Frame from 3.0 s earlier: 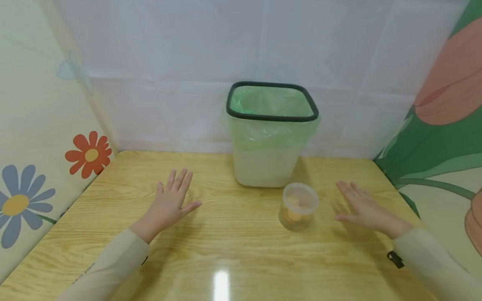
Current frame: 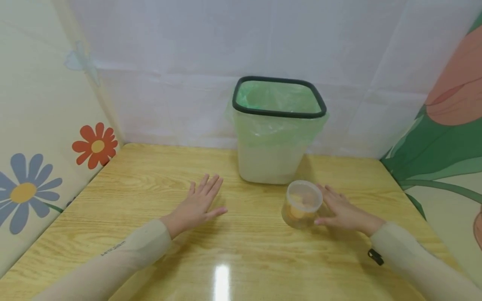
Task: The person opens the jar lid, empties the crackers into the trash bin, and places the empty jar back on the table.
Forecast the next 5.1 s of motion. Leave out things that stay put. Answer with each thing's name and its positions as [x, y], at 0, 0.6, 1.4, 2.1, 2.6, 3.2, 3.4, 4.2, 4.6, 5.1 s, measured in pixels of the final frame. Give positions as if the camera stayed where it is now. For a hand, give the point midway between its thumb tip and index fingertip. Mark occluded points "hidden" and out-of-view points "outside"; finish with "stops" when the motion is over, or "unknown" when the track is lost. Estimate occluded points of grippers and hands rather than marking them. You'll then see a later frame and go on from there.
left hand: [216, 194] [220, 197] [229, 201] [236, 201] [243, 199] [247, 197] [249, 197] unknown

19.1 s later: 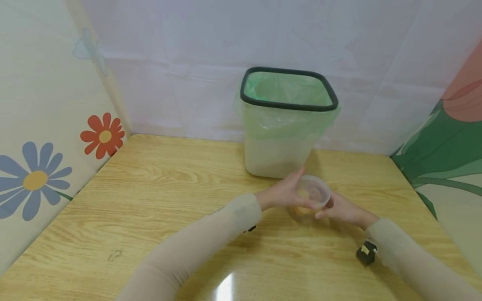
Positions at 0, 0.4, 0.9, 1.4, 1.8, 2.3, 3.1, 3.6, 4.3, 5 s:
translucent round jar lid: [313, 191] [313, 191] [312, 191] [312, 191] [313, 189] [310, 188] [306, 186] [299, 185] [289, 182] [283, 183]

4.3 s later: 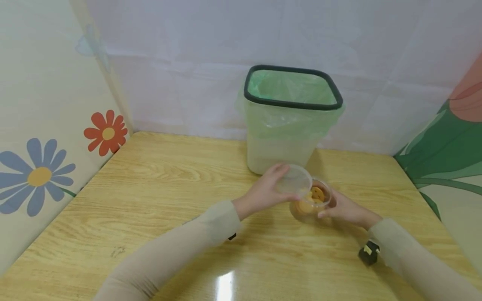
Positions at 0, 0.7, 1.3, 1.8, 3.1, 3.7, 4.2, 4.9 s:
translucent round jar lid: [292, 181] [286, 182] [278, 182] [271, 184] [259, 188] [253, 187] [250, 188] [247, 187]
left hand: [286, 181] [279, 182] [271, 183] [265, 184] [252, 187] [247, 186] [243, 187] [240, 189]

